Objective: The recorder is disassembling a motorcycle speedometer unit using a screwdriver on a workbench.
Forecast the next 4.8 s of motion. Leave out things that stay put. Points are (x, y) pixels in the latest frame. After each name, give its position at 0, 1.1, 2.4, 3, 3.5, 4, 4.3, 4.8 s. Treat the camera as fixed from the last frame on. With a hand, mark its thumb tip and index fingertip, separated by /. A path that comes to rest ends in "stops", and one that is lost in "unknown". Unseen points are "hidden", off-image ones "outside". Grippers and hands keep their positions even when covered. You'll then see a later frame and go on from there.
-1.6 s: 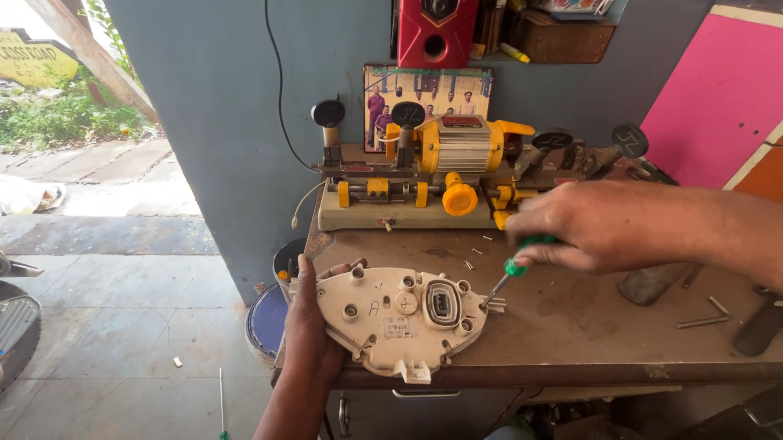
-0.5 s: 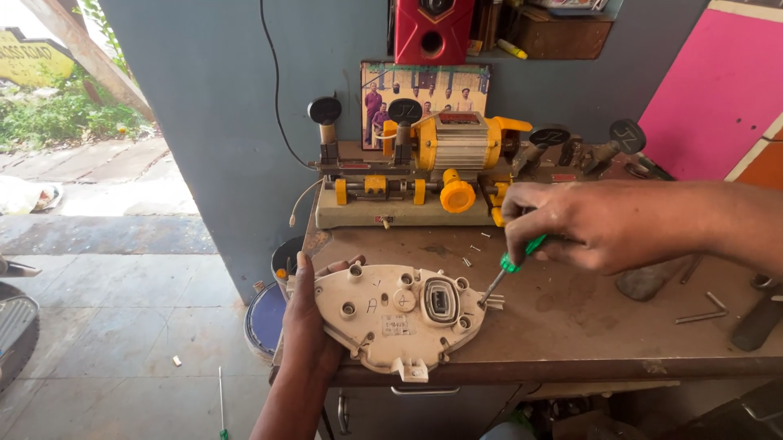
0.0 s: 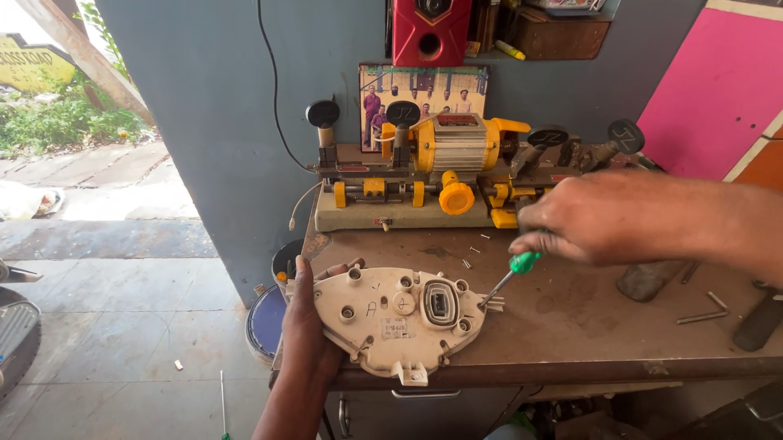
green-handled screwdriver: (520, 264) (523, 260) (523, 255) (517, 271) (545, 235) (501, 278) (486, 281) (479, 281)
right hand: (532, 259)/(531, 244) (538, 256)/(537, 241) (540, 272)/(521, 250) (548, 284)/(539, 264) (577, 244)/(565, 221) (485, 282)/(497, 286) (477, 285)/(486, 286) (472, 289)/(476, 279)

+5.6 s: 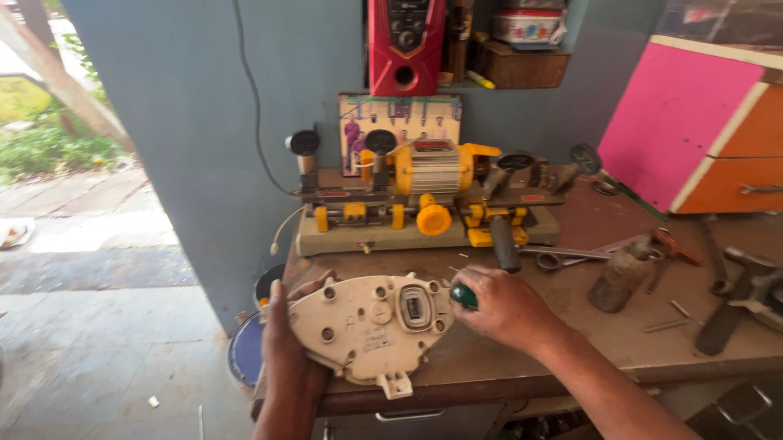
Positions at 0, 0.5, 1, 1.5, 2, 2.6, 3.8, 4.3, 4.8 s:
beige speedometer unit: (371, 326) (364, 336) (339, 337) (366, 333) (367, 335) stops
green-handled screwdriver: (462, 295) outside outside (528, 317) (470, 310) (476, 313) (450, 331) (443, 330) (452, 328)
left hand: (276, 289)/(318, 285) (274, 293)/(318, 296) (243, 293)/(295, 293) (268, 293)/(316, 287) (270, 292)/(313, 288) (275, 295)/(311, 291) (277, 296)/(316, 291) stops
right hand: (453, 308)/(459, 295) outside outside (581, 273)/(539, 321) (498, 268)/(471, 307) (501, 274)/(476, 312) (469, 347)/(465, 327) (472, 344)/(446, 333) (469, 346)/(471, 316)

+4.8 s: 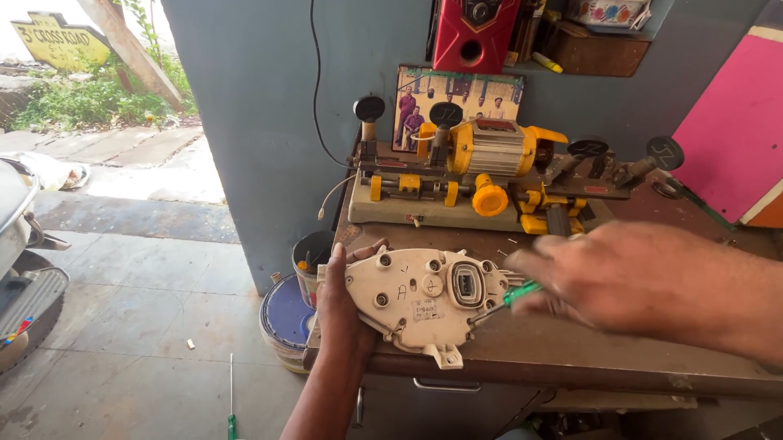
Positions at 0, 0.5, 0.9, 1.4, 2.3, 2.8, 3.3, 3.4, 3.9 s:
right hand: (535, 313)/(536, 286) (540, 313)/(522, 293) (538, 322)/(508, 296) (542, 310)/(545, 287) (546, 324)/(537, 292) (550, 313)/(526, 276) (559, 338)/(524, 304) (555, 326)/(546, 289) (550, 328)/(519, 288)

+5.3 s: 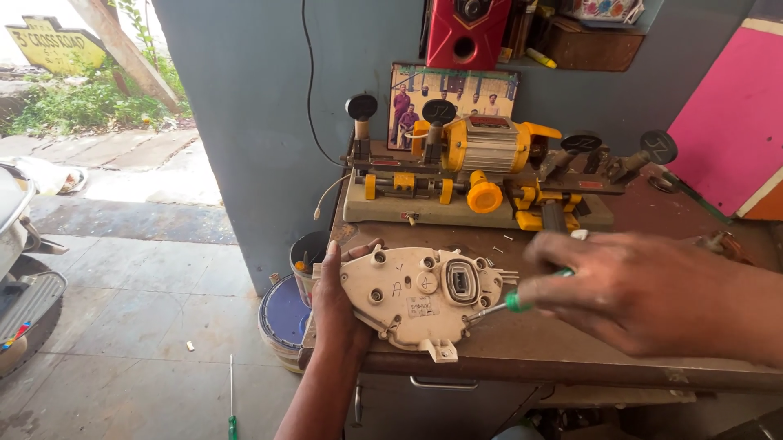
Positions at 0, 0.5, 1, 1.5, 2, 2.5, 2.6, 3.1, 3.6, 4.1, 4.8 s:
green-handled screwdriver: (517, 301) (545, 285) (654, 325) (590, 310) (590, 310) (590, 310) (590, 310) (590, 310) (633, 302) (473, 308) (434, 332)
right hand: (551, 322)/(545, 304) (571, 297)/(557, 266) (658, 350)/(676, 331) (588, 343)/(602, 324) (475, 326)/(480, 314) outside outside (738, 319)/(756, 320) (653, 320)/(657, 313) (485, 284)/(509, 289) (414, 336)/(442, 312)

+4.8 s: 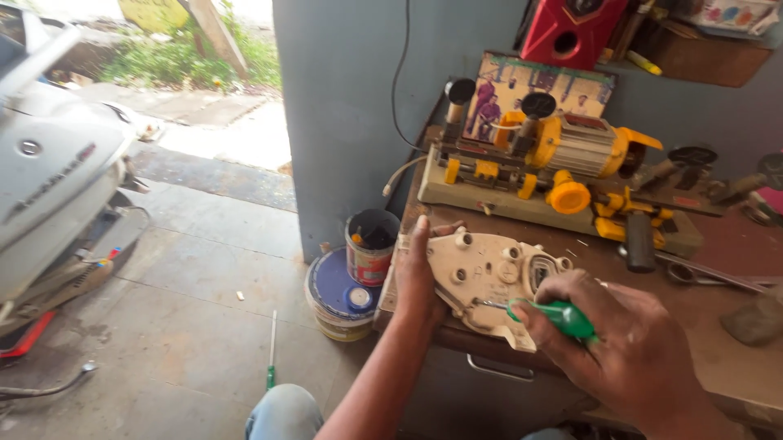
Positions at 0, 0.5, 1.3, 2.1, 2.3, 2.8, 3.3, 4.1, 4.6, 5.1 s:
green-handled screwdriver: (544, 315) (535, 291) (530, 281) (514, 287) (525, 281) (528, 283) (521, 286) (532, 288) (533, 283) (547, 288)
right hand: (524, 316)/(549, 299) (514, 275)/(550, 278) (550, 289)/(543, 252) (548, 307)/(528, 287) (542, 302)/(536, 264) (554, 302)/(531, 259) (559, 306)/(538, 289) (571, 307)/(560, 288) (565, 311)/(549, 268) (576, 309)/(564, 261)

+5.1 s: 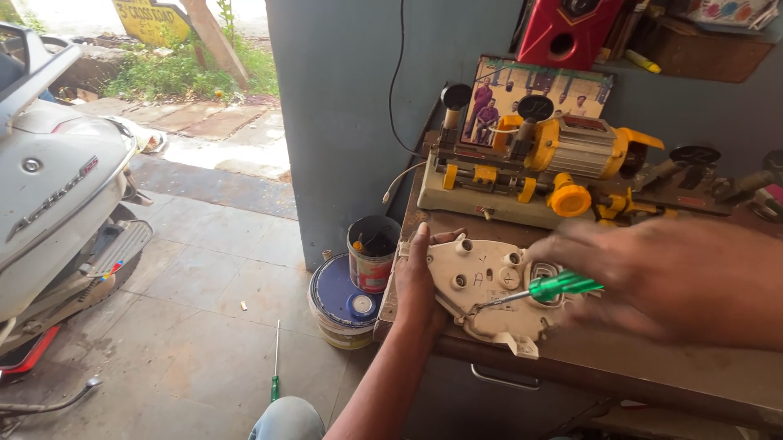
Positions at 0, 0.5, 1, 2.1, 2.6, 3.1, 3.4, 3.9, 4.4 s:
beige speedometer unit: (495, 288) (495, 289) (493, 291) (499, 295) (496, 296) (494, 288) (490, 274) (494, 292) (465, 291)
green-handled screwdriver: (542, 288) (529, 288) (528, 289) (758, 295) (662, 334) (677, 334) stops
left hand: (420, 229)/(453, 236) (420, 229)/(455, 236) (419, 231)/(452, 237) (423, 230)/(462, 235) (417, 232)/(455, 237) (414, 230)/(453, 235) (416, 227)/(450, 230) (424, 228)/(462, 237) (400, 226)/(434, 238)
right hand: (568, 310)/(555, 262) (568, 316)/(534, 276) (566, 308)/(552, 282) (782, 321)/(775, 300) (653, 348)/(668, 333) (465, 311)/(476, 300) (491, 313)/(485, 292) outside outside

